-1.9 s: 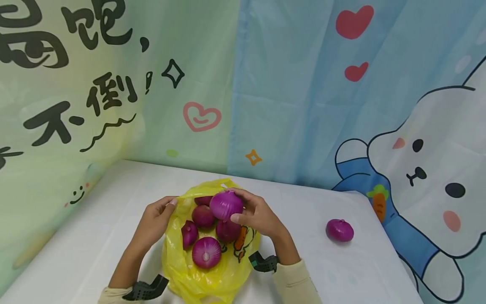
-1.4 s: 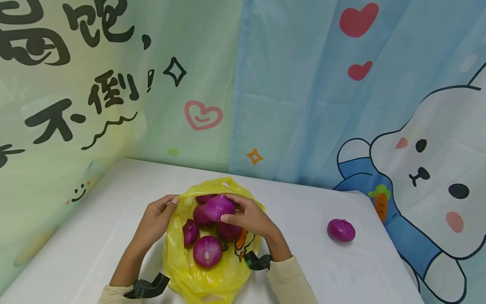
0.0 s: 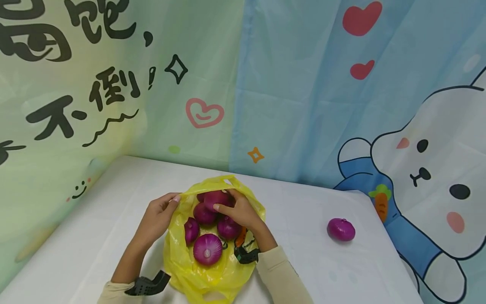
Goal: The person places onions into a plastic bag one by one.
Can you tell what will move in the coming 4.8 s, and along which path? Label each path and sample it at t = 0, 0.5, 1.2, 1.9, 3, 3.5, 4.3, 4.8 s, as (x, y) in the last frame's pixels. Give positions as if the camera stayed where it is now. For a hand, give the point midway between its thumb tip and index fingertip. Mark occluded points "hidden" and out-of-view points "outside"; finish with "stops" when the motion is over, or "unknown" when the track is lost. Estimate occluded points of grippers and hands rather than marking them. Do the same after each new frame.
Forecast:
right hand: (224, 195) (225, 196) (242, 191) (264, 187) (299, 200) (328, 207) (354, 212) (344, 220)

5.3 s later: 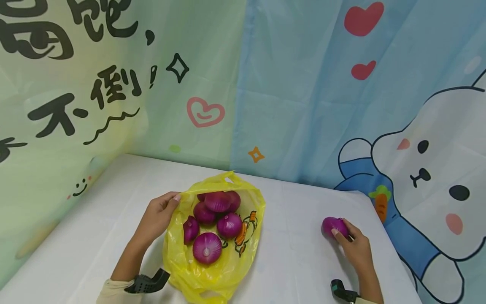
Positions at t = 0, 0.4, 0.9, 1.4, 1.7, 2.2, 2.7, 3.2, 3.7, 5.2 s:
bright purple onion: (334, 228) (333, 224) (323, 216) (309, 210) (293, 207) (276, 200) (251, 200) (227, 204) (210, 212) (204, 224)
right hand: (342, 221) (340, 217) (332, 210) (318, 205) (303, 202) (287, 195) (263, 194) (240, 198) (223, 204) (215, 215)

